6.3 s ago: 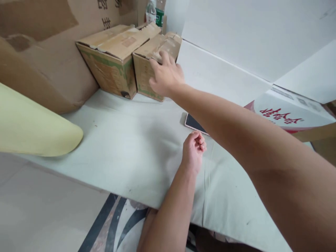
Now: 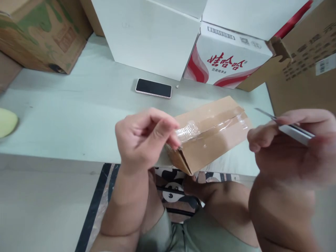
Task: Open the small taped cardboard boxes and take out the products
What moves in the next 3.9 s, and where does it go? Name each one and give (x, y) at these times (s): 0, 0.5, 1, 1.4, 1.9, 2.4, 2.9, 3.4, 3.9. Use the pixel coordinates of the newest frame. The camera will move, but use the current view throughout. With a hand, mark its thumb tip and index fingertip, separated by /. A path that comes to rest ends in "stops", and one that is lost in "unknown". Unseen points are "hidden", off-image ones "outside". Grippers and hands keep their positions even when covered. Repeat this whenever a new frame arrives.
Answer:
white utility knife: (294, 132) (276, 143) (273, 147) (276, 143) (274, 143) (266, 153) (267, 149) (267, 146) (264, 163)
right hand: (330, 138)/(282, 126) (242, 120)/(225, 117) (235, 130)/(240, 125) (221, 143)/(216, 139) (240, 143)/(231, 138) (233, 150)/(227, 154) (236, 150)/(221, 146) (240, 144)/(224, 142) (212, 147)/(221, 153)

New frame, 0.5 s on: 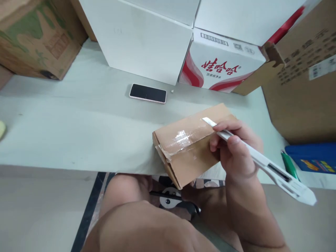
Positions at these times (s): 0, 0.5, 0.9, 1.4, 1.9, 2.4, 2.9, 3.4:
small plain-topped cardboard box: (192, 146) (192, 146) (201, 143) (199, 144) (201, 142) stops
white utility knife: (260, 161) (258, 164) (260, 160) (258, 161) (250, 172) (250, 169) (251, 165) (249, 182)
right hand: (226, 135)/(212, 130) (221, 144)/(226, 139) (208, 157)/(202, 153) (226, 158)/(218, 152) (218, 167)/(214, 169) (219, 168)/(207, 162) (223, 162)/(211, 156) (198, 161)/(208, 167)

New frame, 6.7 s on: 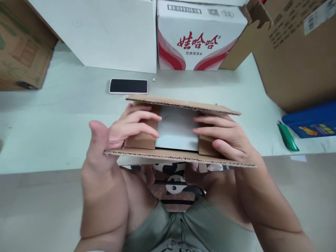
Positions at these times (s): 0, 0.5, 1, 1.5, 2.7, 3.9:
small plain-topped cardboard box: (180, 133) (182, 127) (184, 129) (184, 125) (190, 124) (192, 117)
white product box: (177, 129) (177, 129) (177, 129) (177, 129) hidden (199, 121)
left hand: (94, 129)/(159, 141) (122, 131)/(166, 144) (146, 148)/(155, 159) (121, 137)/(127, 155) unknown
right hand: (209, 141)/(192, 138) (240, 145)/(214, 143) (248, 143)/(224, 146) (248, 138)/(226, 142) (221, 144)/(203, 144) (209, 139)/(193, 135)

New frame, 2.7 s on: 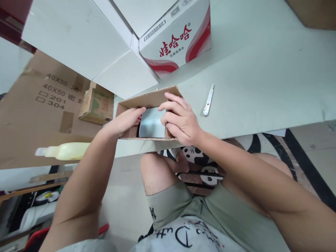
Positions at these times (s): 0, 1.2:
small plain-topped cardboard box: (150, 115) (158, 110)

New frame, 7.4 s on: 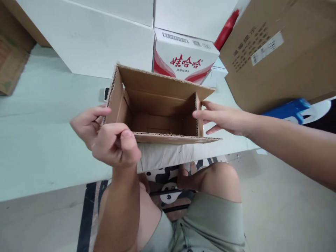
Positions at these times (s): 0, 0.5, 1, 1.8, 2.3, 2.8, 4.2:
small plain-topped cardboard box: (160, 109) (167, 110) (249, 71) (225, 75) (220, 76) stops
taped cardboard box with green and red print: (13, 56) (13, 56) (13, 56) (13, 56) (13, 56) (13, 56) (117, 100)
left hand: (126, 132)/(131, 133) (125, 135)/(112, 114) (120, 118)/(114, 108) (143, 112)/(143, 111) (141, 110)/(141, 110) (95, 113)/(99, 117) outside
right hand: (191, 112)/(190, 106) (206, 118)/(199, 117) (266, 106)/(264, 98) (248, 80)/(235, 83) (218, 71)/(204, 82) (104, 92)/(106, 95) (88, 103)/(91, 104)

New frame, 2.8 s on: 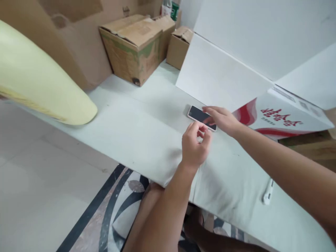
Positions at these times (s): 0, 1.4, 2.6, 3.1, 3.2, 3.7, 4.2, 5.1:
white utility knife: (268, 192) hidden hidden hidden hidden outside outside outside
taped cardboard box with green and red print: (134, 49) (178, 107) (235, 195) (240, 200) (235, 196) (233, 205) (225, 201) (222, 198)
left hand: (209, 130)/(207, 134) (121, 120)/(109, 112) (288, 197)/(285, 164) (272, 199)/(279, 181) (277, 202)/(283, 182) (281, 207)/(289, 184) (289, 209)/(289, 183) (290, 212)/(288, 183)
right hand: (204, 110)/(200, 110) (210, 121)/(209, 122) unknown

